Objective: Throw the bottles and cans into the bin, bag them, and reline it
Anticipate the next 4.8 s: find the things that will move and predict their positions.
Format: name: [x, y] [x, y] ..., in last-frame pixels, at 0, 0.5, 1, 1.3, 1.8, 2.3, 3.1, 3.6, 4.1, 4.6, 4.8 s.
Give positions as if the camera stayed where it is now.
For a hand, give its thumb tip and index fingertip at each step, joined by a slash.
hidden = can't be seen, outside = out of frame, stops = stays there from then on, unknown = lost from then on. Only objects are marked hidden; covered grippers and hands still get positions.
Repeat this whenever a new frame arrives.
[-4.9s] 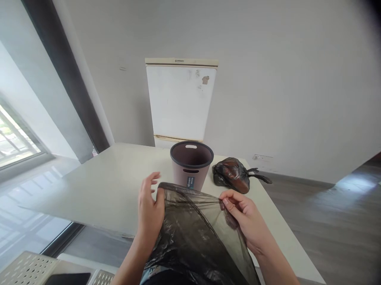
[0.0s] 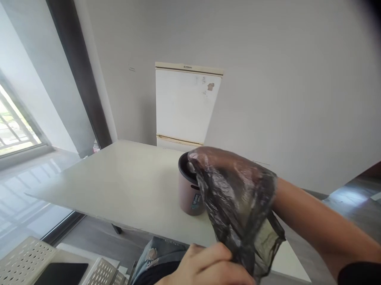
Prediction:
black bin liner: hidden [205, 203] [201, 197] [194, 192] [199, 169] [202, 176] [201, 176] [199, 180] [196, 178] stops

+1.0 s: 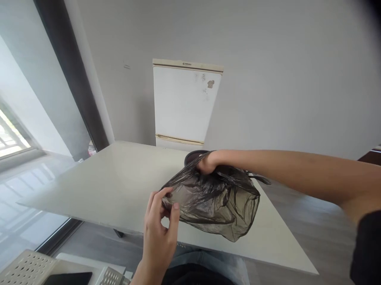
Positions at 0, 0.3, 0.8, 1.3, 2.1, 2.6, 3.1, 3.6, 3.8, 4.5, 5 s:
black bin liner: [211, 198] [205, 193] [205, 169] [209, 176] [206, 176] [204, 180] [204, 178] [203, 177] [205, 176] [208, 176] [212, 175]
mauve plastic waste bin: [192, 158] [192, 158] [192, 158] [192, 158] [192, 158] [192, 158] [192, 158] [192, 158] [192, 158] [207, 187] [214, 185]
left hand: [174, 203]/[174, 192] [168, 189]/[166, 179] [173, 165]/[175, 157] [184, 185]/[179, 174] [182, 179]/[183, 182] [177, 188]/[180, 189] [177, 192]/[180, 191] [176, 188]/[179, 190] [170, 183]/[174, 186] [180, 162]/[185, 169] [192, 188]/[176, 164]
right hand: [196, 175]/[195, 171] [216, 166]/[216, 168] [228, 157]/[214, 151] [245, 178]/[239, 171] [233, 188]/[230, 192] [207, 172]/[208, 176] [195, 171]/[204, 173] [193, 169]/[198, 169] [213, 166]/[207, 166] [221, 149]/[213, 161] [239, 176]/[236, 161]

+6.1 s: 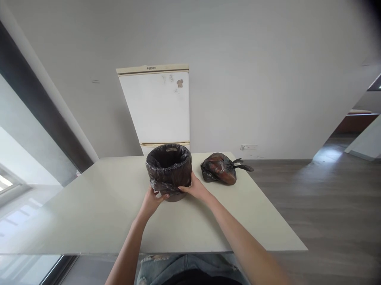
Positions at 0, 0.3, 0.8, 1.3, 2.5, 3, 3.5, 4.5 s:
black bag of bottles and cans: [219, 169] [219, 169] [219, 168] [229, 170] [197, 202] [199, 205] [200, 207] [203, 211]
left hand: [168, 193]/[161, 183] [162, 208]/[164, 202] [166, 212]/[170, 205] [170, 215]/[175, 204] [187, 224]/[179, 208] [182, 224]/[185, 225] [174, 221]/[177, 222] [175, 213]/[181, 211]
right hand: [179, 188]/[185, 165] [221, 179]/[222, 179] [230, 167]/[231, 170] [245, 167]/[247, 167] [206, 230]/[194, 231] [199, 251]/[198, 235] [210, 222]/[208, 227] [227, 192]/[223, 195]

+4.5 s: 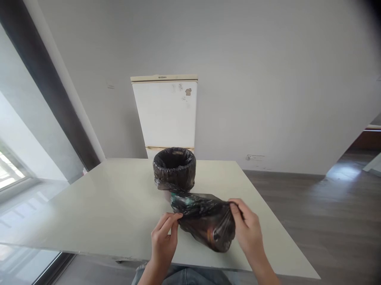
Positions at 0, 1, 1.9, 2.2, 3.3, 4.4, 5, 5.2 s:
black bag of bottles and cans: [205, 220] [217, 225] [211, 225] [211, 229] [212, 230] [208, 227] stops
orange soda can: hidden hidden [201, 216] [202, 218] [193, 210] [124, 188] stops
left hand: [176, 221]/[183, 218] [190, 223]/[184, 231] [203, 226]/[213, 218] [191, 223]/[202, 209] [188, 220]/[183, 204] [130, 184]/[119, 177] [148, 197]/[149, 193] [191, 216]/[199, 210]
right hand: [231, 203]/[227, 206] [241, 187]/[243, 184] [225, 210]/[230, 222] [226, 223]/[225, 226] [225, 218]/[223, 214] [229, 216]/[229, 215] stops

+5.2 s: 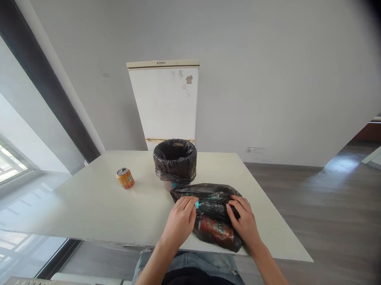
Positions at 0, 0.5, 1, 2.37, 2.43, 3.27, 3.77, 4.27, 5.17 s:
clear bottle with teal cap: [211, 207] [212, 207] [196, 200] [101, 193] [101, 189] [102, 181] [103, 175] stops
left hand: [192, 206]/[199, 200] [195, 210]/[200, 203] [180, 199]/[181, 191] [116, 197]/[103, 197] [115, 194]/[103, 194] unknown

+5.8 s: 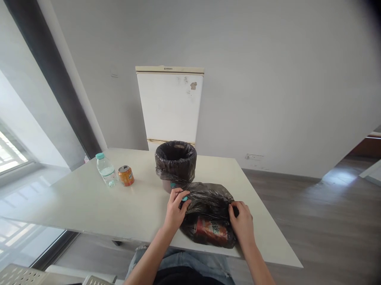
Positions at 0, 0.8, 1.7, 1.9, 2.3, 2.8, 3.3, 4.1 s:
clear bottle with teal cap: [199, 204] [195, 208] [193, 202] [196, 199] [203, 205] [201, 205] [175, 206] [111, 189]
left hand: [188, 199]/[188, 193] [174, 199]/[178, 201] [176, 196]/[177, 200] [178, 197]/[180, 202] [177, 193]/[178, 199] [202, 231]/[198, 199] [180, 229]/[176, 203] [123, 195]/[108, 197]
right hand: [230, 205]/[230, 207] [229, 206]/[227, 206] [204, 207]/[198, 199] [208, 202]/[197, 192] [207, 210]/[205, 195] [200, 214]/[203, 197] [223, 211]/[219, 203] [237, 203]/[237, 204]

